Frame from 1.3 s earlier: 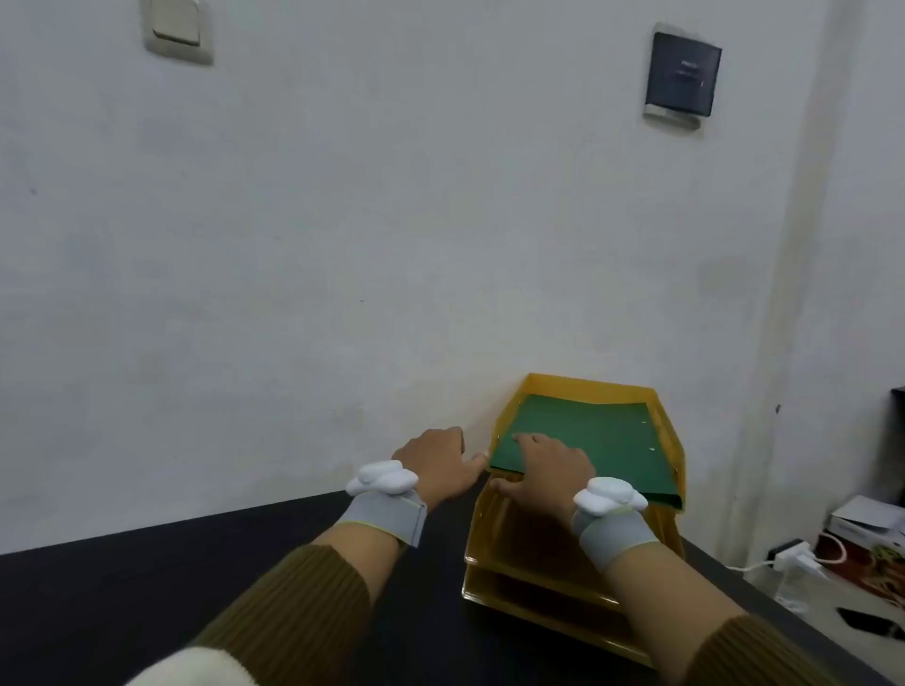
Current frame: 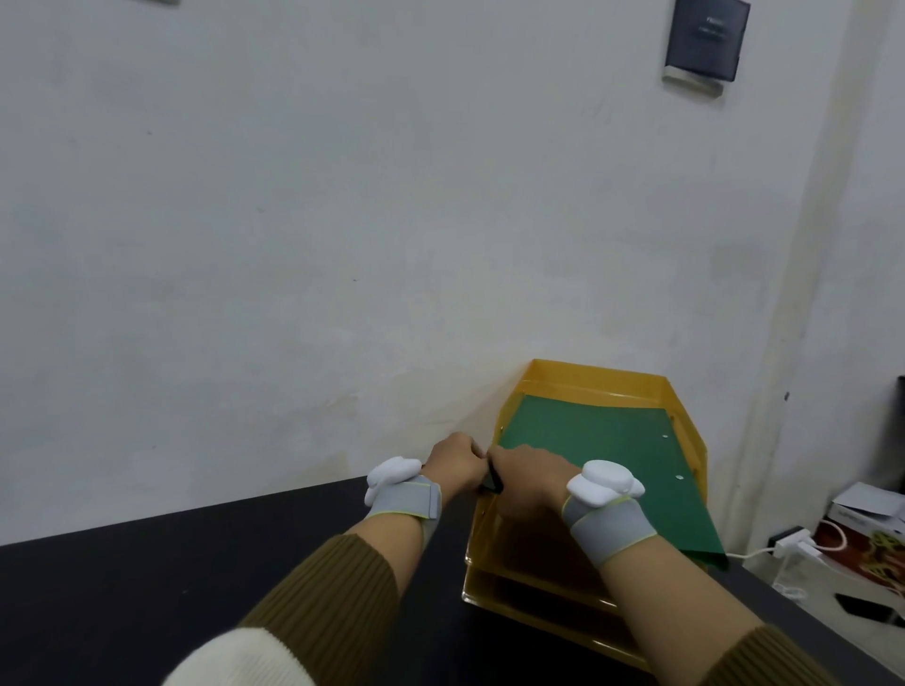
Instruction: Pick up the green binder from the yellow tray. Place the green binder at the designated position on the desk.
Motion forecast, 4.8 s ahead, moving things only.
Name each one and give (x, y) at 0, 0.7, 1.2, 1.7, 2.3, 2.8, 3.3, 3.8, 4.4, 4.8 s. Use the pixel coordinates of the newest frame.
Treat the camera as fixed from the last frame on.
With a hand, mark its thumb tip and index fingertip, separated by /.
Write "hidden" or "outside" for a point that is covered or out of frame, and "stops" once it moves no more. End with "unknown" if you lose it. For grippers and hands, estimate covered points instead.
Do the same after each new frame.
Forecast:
green binder: (601, 467) (591, 491) (575, 505) (501, 498) (377, 468) (223, 409) (129, 374) (107, 456) (108, 553) (112, 598)
left hand: (484, 462)/(489, 467) (484, 498)/(487, 491) (462, 506)/(485, 492) (406, 471)/(416, 466) (284, 428)/(214, 339) (165, 424)/(47, 383) (71, 441)/(35, 397) (40, 489)/(40, 448) (40, 549)/(33, 533) (24, 601)/(39, 605)
right hand: (495, 498)/(493, 469) (510, 468)/(501, 438) (495, 450)/(490, 440) (441, 419)/(437, 416) (366, 370)/(371, 363) (274, 305)/(289, 302) (251, 305)/(275, 308) (242, 410)/(255, 386) (238, 486)/(259, 463) (244, 526)/(266, 507)

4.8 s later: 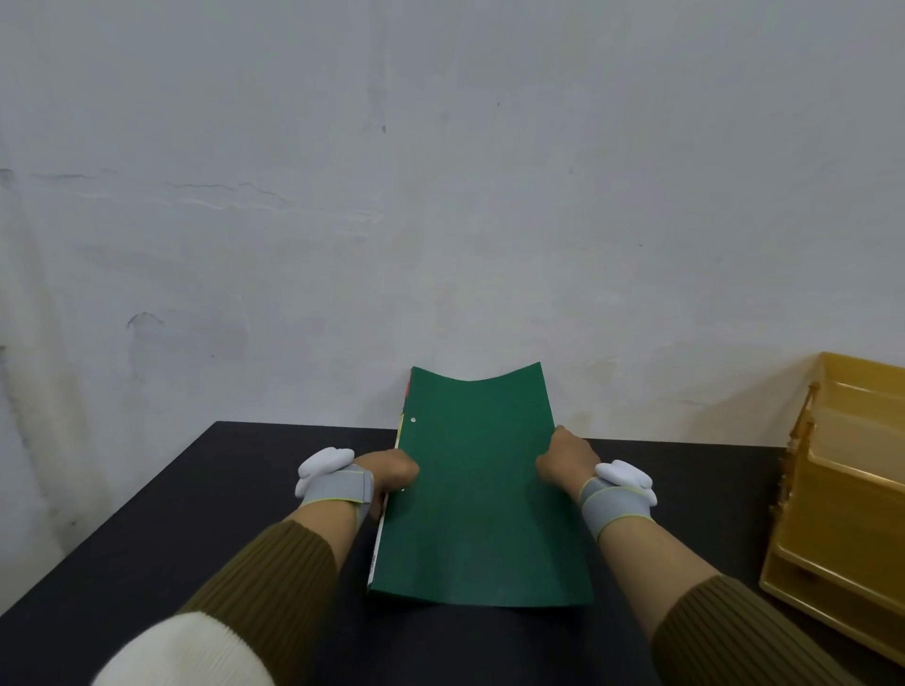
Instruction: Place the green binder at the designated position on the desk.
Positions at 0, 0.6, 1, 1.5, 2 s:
green binder: (477, 487) (478, 522) stops
left hand: (404, 470)/(400, 476) (404, 494)/(404, 505) (404, 497)/(400, 505) (405, 497)/(388, 479) (403, 495)/(403, 499)
right hand: (548, 457)/(557, 446) (545, 491)/(549, 495) (545, 497)/(558, 476) (539, 505)/(539, 471) (537, 495)/(535, 478)

